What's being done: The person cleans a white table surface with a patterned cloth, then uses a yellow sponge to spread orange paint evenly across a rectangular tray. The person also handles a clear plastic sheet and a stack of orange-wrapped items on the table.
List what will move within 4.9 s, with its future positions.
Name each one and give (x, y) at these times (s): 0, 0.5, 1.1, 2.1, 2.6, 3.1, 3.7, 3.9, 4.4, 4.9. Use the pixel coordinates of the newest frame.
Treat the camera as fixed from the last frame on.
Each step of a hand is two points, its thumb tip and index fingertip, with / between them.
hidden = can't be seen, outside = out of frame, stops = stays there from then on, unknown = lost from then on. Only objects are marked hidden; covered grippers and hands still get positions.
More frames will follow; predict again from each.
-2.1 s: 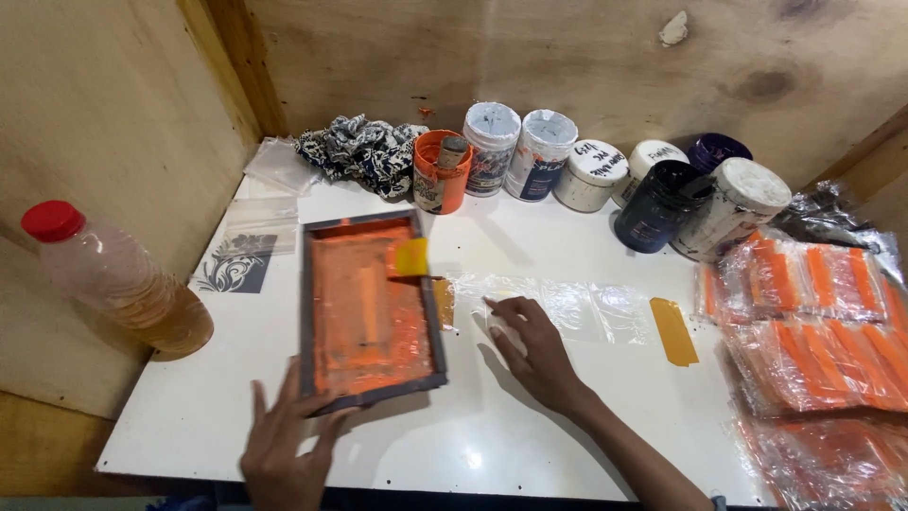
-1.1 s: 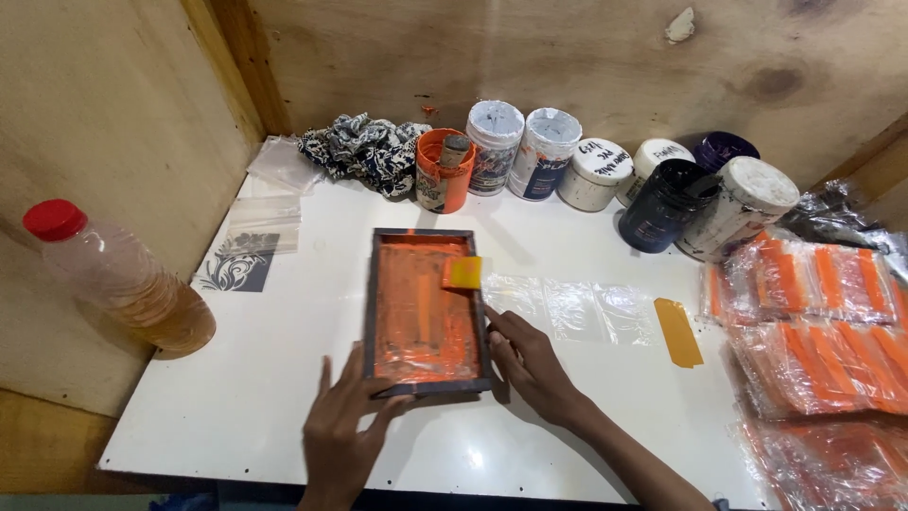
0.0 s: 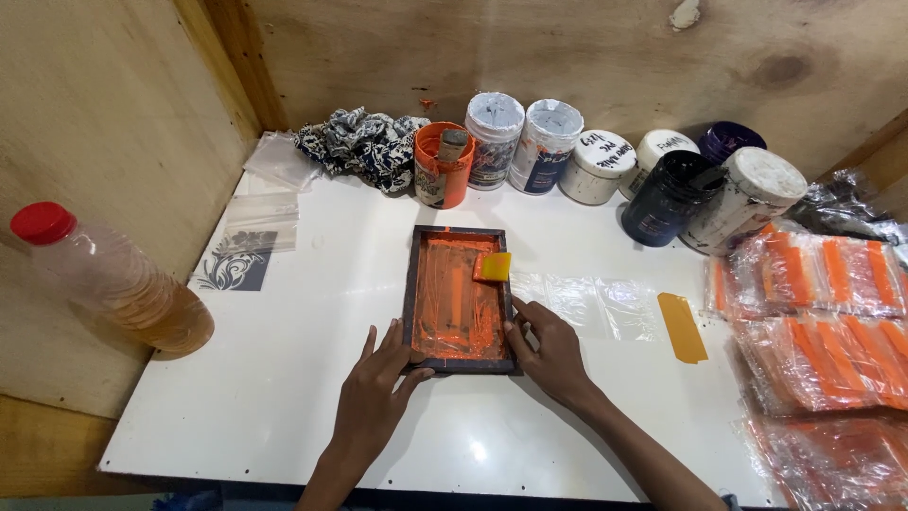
yellow sponge squeegee: (492, 267) (492, 267) (492, 267) (492, 267) (492, 267) (492, 267) (475, 283) (467, 286) (461, 307) (444, 366)
left hand: (431, 371)/(419, 365) (412, 360)/(388, 300) (400, 268)/(398, 242) (413, 286)/(415, 261) (418, 292)/(415, 262) (418, 294)/(413, 261) (440, 351)/(424, 265) (440, 362)/(425, 266) (439, 376)/(424, 269) (440, 366)/(423, 267)
right hand: (509, 324)/(504, 299) (516, 306)/(523, 280) (512, 291)/(518, 271) (517, 294)/(521, 271) (512, 301)/(516, 279) (508, 298)/(520, 280) (505, 274)/(501, 250) (500, 270)/(491, 245) (473, 260)/(478, 249) (477, 271)/(476, 254)

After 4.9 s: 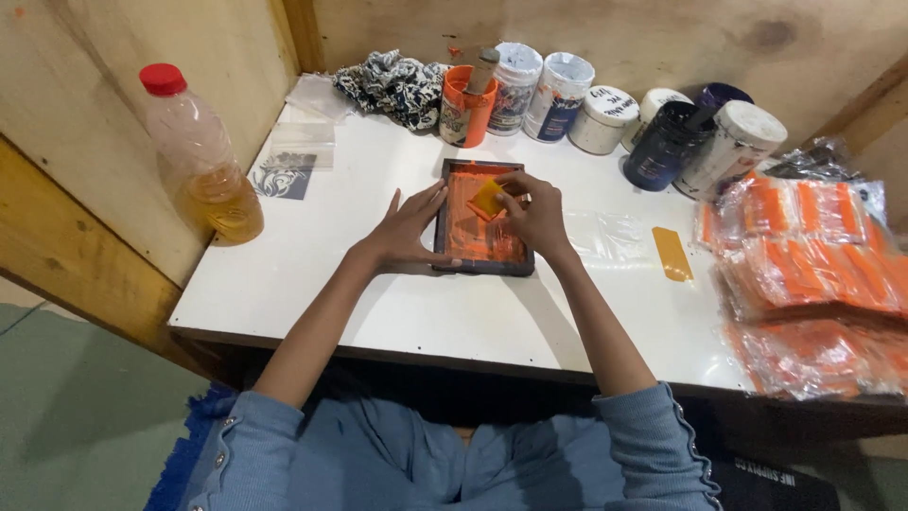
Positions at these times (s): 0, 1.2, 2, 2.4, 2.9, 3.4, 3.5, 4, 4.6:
yellow sponge squeegee: (488, 200) (473, 225) (466, 229) (471, 232) (481, 234) (491, 235) (494, 234) (492, 208) (488, 231)
right hand: (497, 194)/(496, 177) (483, 222)/(471, 206) (466, 237)/(469, 222) (471, 239)/(473, 228) (485, 240)/(486, 230) (495, 241)/(496, 230) (498, 241)/(498, 230) (499, 213)/(503, 195) (484, 236)/(482, 226)

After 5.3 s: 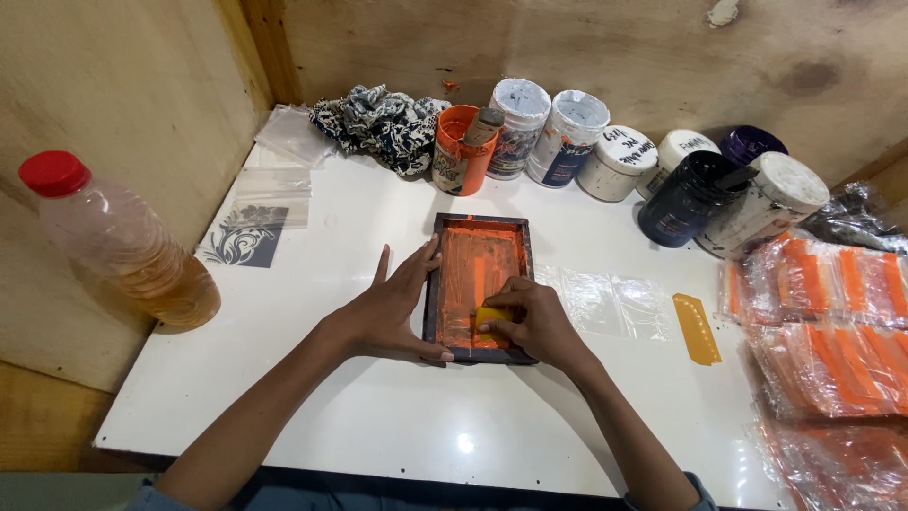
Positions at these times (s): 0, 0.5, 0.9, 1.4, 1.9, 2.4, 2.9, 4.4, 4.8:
yellow sponge squeegee: (491, 321) (482, 307) (479, 286) (477, 272) (480, 265) (484, 245) (487, 236) (475, 236) (470, 236)
right hand: (483, 326)/(484, 303) (475, 308)/(480, 286) (470, 284)/(477, 263) (471, 268)/(477, 249) (474, 263)/(481, 245) (477, 239)/(484, 224) (478, 232)/(484, 218) (486, 234)/(480, 227) (478, 240)/(474, 236)

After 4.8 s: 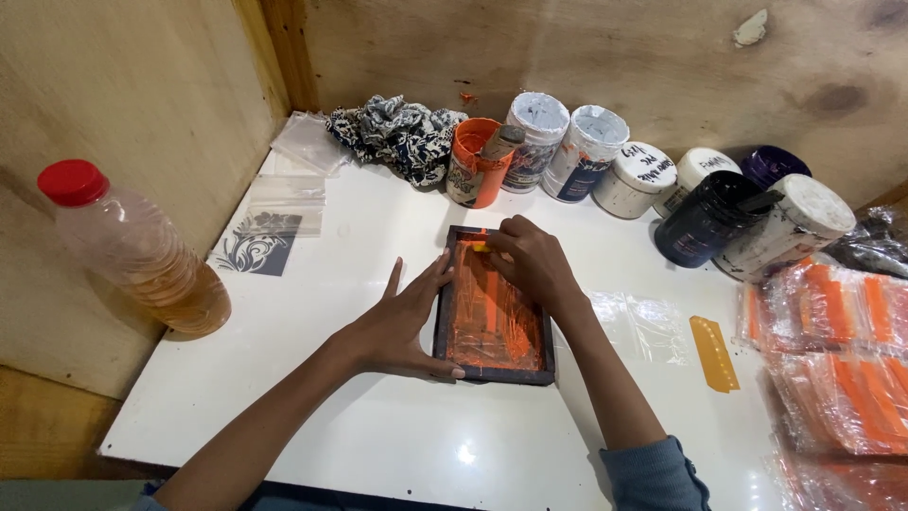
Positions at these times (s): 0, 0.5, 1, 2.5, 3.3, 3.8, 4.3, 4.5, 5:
yellow sponge squeegee: (484, 250) (485, 248) (486, 249) (487, 326) (493, 247) (486, 244) (487, 260) (488, 278) (490, 326)
right hand: (492, 254)/(488, 249) (495, 254)/(492, 249) (496, 255)/(488, 255) (513, 328)/(489, 324) (503, 254)/(497, 249) (497, 247)/(491, 248) (496, 259)/(492, 261) (501, 278)/(494, 278) (512, 325)/(496, 325)

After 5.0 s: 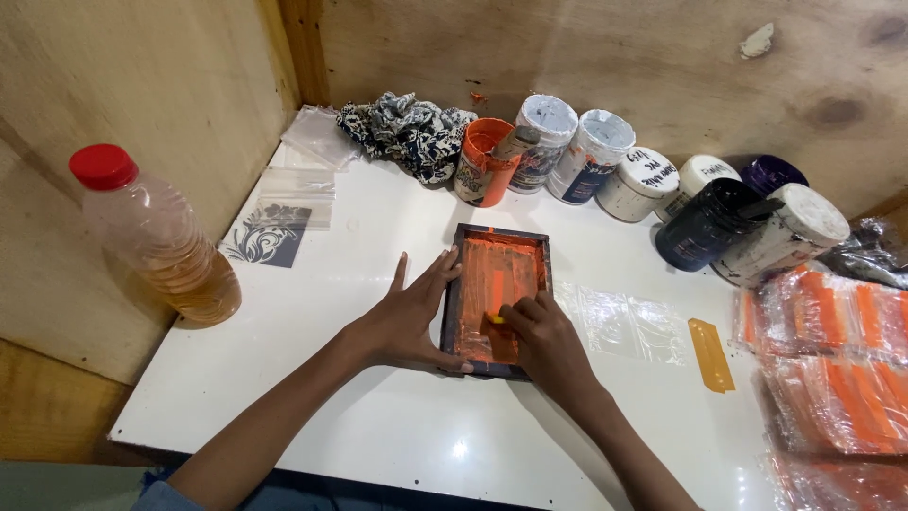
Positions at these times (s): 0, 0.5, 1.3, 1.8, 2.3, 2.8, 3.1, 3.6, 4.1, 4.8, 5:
yellow sponge squeegee: (494, 322) (529, 320) (540, 291) stops
left hand: (474, 379)/(462, 274) (473, 379)/(459, 261) (469, 316)/(458, 266) (459, 297)/(450, 277) (442, 283)/(446, 271) (444, 287)/(444, 276) (460, 310)/(443, 282) (463, 312)/(444, 285) (458, 311)/(447, 276) stops
right hand: (517, 321)/(501, 320) (542, 326)/(529, 310) (560, 296)/(546, 293) (562, 298)/(544, 289) (582, 292)/(560, 274) (566, 305)/(554, 272) (552, 308)/(547, 274) stops

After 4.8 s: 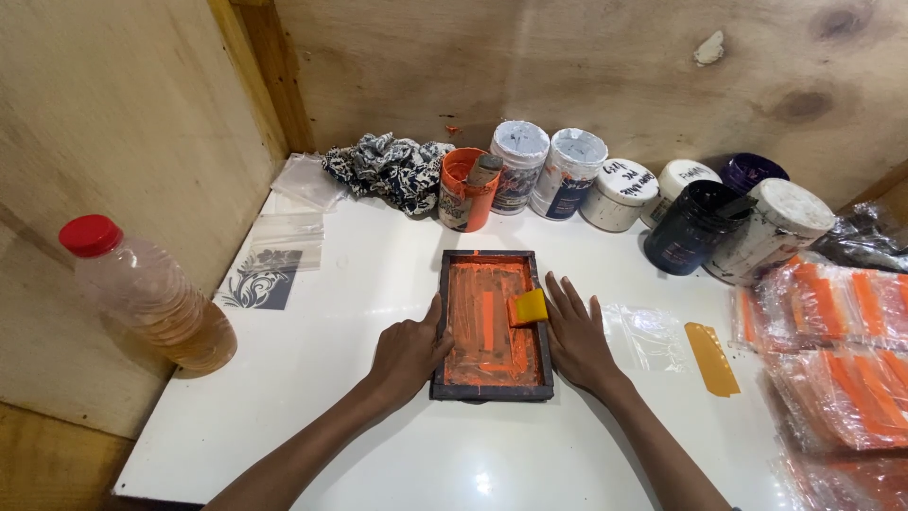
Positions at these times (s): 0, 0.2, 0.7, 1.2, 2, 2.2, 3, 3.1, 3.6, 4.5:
dark rectangular screen frame with orange paint: (491, 325) (490, 324) (490, 324) (490, 323) (491, 323) (490, 323) (490, 320) (490, 320) (457, 303) (385, 262)
clear plastic sheet strip: (624, 336) (624, 336) (624, 336) (624, 336) (624, 336) (624, 336) (624, 336) (624, 336) (624, 336) (588, 332)
left hand: (447, 334)/(435, 301) (447, 333)/(436, 300) (447, 333)/(437, 300) (446, 332)/(436, 299) (446, 330)/(437, 299) (445, 329)/(436, 298) (445, 328)/(435, 299) (445, 328)/(435, 297) (418, 314)/(406, 278) (338, 270)/(324, 239)
right hand: (538, 319)/(532, 287) (538, 319)/(531, 287) (539, 318)/(532, 288) (539, 318)/(532, 286) (539, 319)/(533, 287) (539, 318)/(532, 287) (537, 317)/(532, 287) (537, 316)/(532, 287) (540, 311)/(535, 281) (501, 351)/(487, 344)

